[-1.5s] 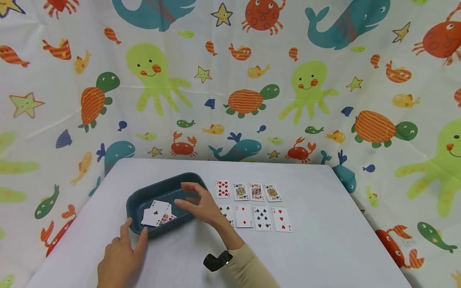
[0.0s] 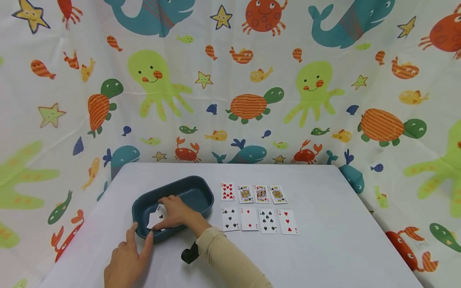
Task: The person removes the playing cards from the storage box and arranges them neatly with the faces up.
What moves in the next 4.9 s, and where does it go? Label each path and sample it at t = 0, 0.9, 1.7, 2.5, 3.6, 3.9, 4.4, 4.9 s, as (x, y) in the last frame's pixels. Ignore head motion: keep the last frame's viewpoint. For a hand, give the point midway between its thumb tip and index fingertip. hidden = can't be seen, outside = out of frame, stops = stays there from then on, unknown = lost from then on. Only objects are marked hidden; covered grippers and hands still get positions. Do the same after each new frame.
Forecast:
ace of clubs card: (161, 216) (161, 216) (158, 212) (163, 206) (188, 215) (194, 225) (210, 237) (220, 250)
right hand: (151, 216) (153, 218) (152, 213) (158, 208) (184, 218) (190, 228) (206, 240) (217, 255)

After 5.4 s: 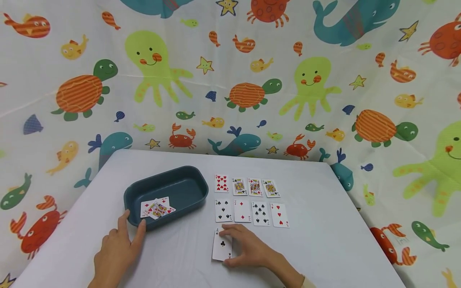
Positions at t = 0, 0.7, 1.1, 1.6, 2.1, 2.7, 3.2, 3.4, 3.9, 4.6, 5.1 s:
right hand: (217, 251) (218, 249) (212, 234) (195, 203) (185, 191) (171, 187) (158, 191) (155, 194) (149, 203) (148, 210) (151, 213)

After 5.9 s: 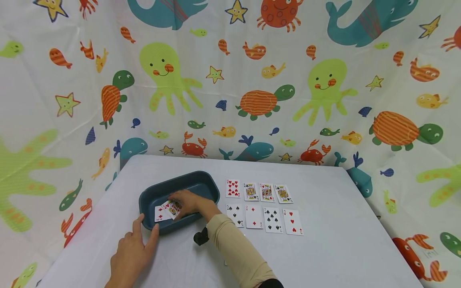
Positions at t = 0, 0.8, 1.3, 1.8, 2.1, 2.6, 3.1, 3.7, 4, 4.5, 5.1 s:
king of hearts card: (174, 210) (175, 205) (176, 195) (194, 194) (209, 201) (233, 215) (254, 231) (261, 246) (261, 249) (261, 250) (259, 253)
right hand: (165, 211) (166, 208) (168, 197) (188, 196) (203, 202) (227, 216) (248, 233) (253, 247) (251, 251) (251, 254) (250, 236)

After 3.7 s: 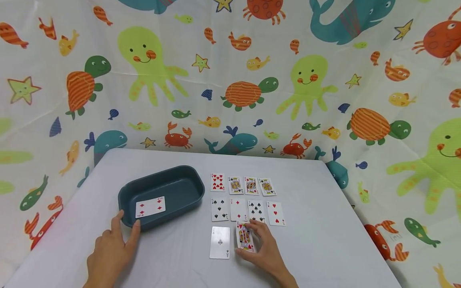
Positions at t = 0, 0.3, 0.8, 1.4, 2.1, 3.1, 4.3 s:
king of hearts card: (245, 238) (245, 240) (244, 241) (242, 250) stops
right hand: (236, 239) (235, 243) (235, 245) (234, 228) (214, 204) (155, 198) (136, 209)

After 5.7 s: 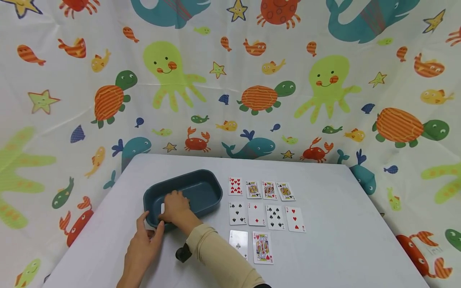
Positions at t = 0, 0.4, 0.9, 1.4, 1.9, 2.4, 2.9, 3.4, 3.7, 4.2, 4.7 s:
two of diamonds card: (164, 209) (167, 205) (170, 199) (174, 196) (188, 204) (213, 212) (243, 226) (259, 241) (269, 251) (279, 264) (285, 258)
right hand: (157, 210) (160, 208) (162, 200) (167, 195) (182, 201) (209, 211) (238, 227) (252, 242) (262, 255) (274, 271) (279, 265)

